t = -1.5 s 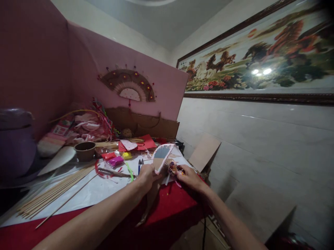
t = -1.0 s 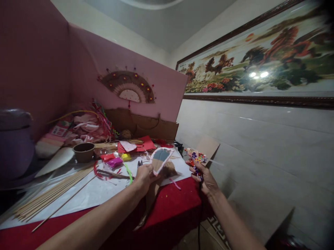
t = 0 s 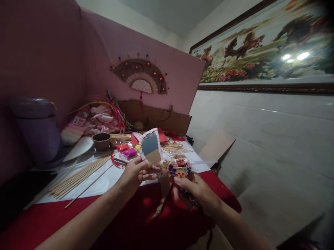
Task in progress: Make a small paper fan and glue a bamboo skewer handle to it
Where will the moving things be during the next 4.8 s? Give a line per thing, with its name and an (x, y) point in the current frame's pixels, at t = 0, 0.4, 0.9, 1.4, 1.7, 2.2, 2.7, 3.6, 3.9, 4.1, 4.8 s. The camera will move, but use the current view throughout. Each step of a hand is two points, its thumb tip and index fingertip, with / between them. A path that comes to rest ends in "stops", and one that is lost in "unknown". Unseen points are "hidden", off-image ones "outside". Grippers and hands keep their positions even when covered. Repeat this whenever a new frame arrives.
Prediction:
right hand: (175, 177)/(177, 198) (173, 177)/(178, 197) (174, 179)/(178, 201) (174, 178)/(178, 199) (174, 179)/(179, 199) (174, 180)/(180, 199) (176, 177)/(187, 194) (176, 179)/(188, 192) stops

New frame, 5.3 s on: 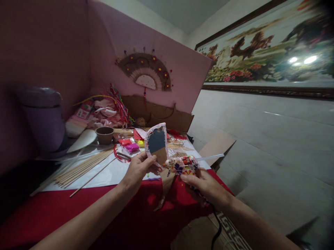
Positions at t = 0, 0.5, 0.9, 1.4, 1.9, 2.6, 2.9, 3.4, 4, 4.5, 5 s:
floral-patterned hot glue gun: (184, 167) (188, 166) (186, 169) (186, 169) (186, 169) (187, 167) (189, 168) (186, 170) (187, 171) (188, 170) (191, 164)
right hand: (180, 175)/(195, 192) (184, 176)/(200, 196) (181, 179)/(197, 197) (181, 179)/(196, 196) (182, 178)/(198, 197) (182, 176)/(196, 196) (184, 177)/(197, 195) (181, 180)/(190, 193) (182, 180)/(188, 192) (184, 179)/(192, 193) (190, 166)/(181, 176)

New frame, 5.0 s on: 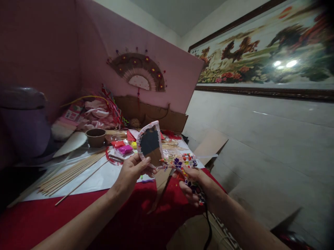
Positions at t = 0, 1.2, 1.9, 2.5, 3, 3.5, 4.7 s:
small pink-edged paper fan piece: (150, 144) (146, 144) (140, 151) (146, 160) stops
floral-patterned hot glue gun: (184, 165) (183, 163) (185, 161) (150, 153) (160, 148) (155, 155) (155, 158)
left hand: (151, 159)/(150, 161) (149, 156)/(146, 159) (145, 157)/(140, 159) (145, 145)/(145, 147) (145, 147)/(146, 150) (150, 149)/(150, 151) (144, 146)/(142, 151)
right hand: (182, 166)/(175, 177) (189, 179)/(180, 178) (180, 165)/(174, 167) (146, 163)/(147, 164) (154, 154)/(156, 158) (146, 164)/(153, 168) (148, 167)/(152, 170)

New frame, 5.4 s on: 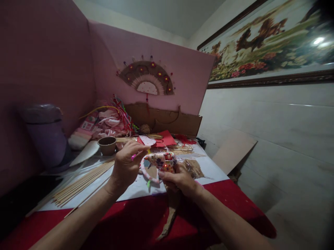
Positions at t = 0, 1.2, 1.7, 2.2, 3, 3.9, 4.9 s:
floral-patterned hot glue gun: (166, 163) (167, 161) (167, 162) (171, 160) (176, 157) (175, 163) (169, 162)
left hand: (148, 151)/(150, 150) (145, 153)/(144, 158) (155, 156)/(156, 160) (174, 160)/(175, 164) (174, 163)/(174, 165) (175, 155)/(178, 158) (175, 147)/(167, 152)
right hand: (159, 173)/(166, 179) (161, 172)/(166, 179) (160, 171)/(167, 177) (165, 171)/(171, 179) (163, 166)/(170, 173) (162, 167)/(168, 172) (161, 170)/(165, 177)

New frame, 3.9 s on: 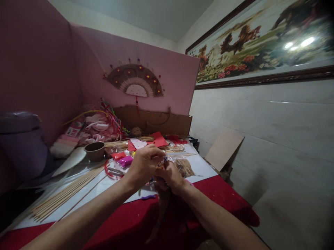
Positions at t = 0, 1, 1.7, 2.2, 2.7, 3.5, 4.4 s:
floral-patterned hot glue gun: (163, 164) (158, 164) (156, 165) (157, 162) (154, 168) (153, 174) (153, 172)
left hand: (162, 156)/(165, 159) (161, 149)/(154, 154) (144, 131)/(137, 144) (135, 148)/(136, 147) (147, 160)/(145, 165) (148, 166)/(147, 165) (143, 166)/(145, 170)
right hand: (150, 169)/(157, 174) (150, 172)/(154, 180) (150, 174)/(154, 180) (149, 171)/(158, 180) (147, 180)/(152, 184) (147, 187)/(151, 189) (144, 186)/(151, 190)

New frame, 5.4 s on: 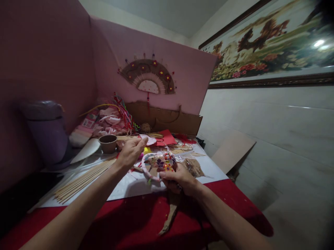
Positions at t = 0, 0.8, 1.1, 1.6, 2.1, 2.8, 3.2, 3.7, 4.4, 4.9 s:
floral-patterned hot glue gun: (166, 164) (174, 156) (175, 154) (174, 155) (171, 156) (164, 151) (163, 153) (162, 149) (160, 157) (157, 160)
left hand: (149, 139)/(141, 150) (145, 192)/(144, 192) (146, 188)/(145, 189) (144, 158)/(149, 149) (143, 149)/(143, 156) (143, 147)/(137, 156) (182, 201)/(188, 206) (179, 166)/(179, 172) (154, 155)/(155, 148) (152, 155)/(150, 155)
right hand: (160, 174)/(163, 176) (168, 160)/(171, 166) (168, 160)/(171, 165) (168, 159)/(171, 165) (165, 161)/(167, 167) (157, 156)/(160, 160) (157, 156)/(160, 160) (158, 156)/(160, 162) (152, 166)/(155, 166) (150, 169)/(152, 172)

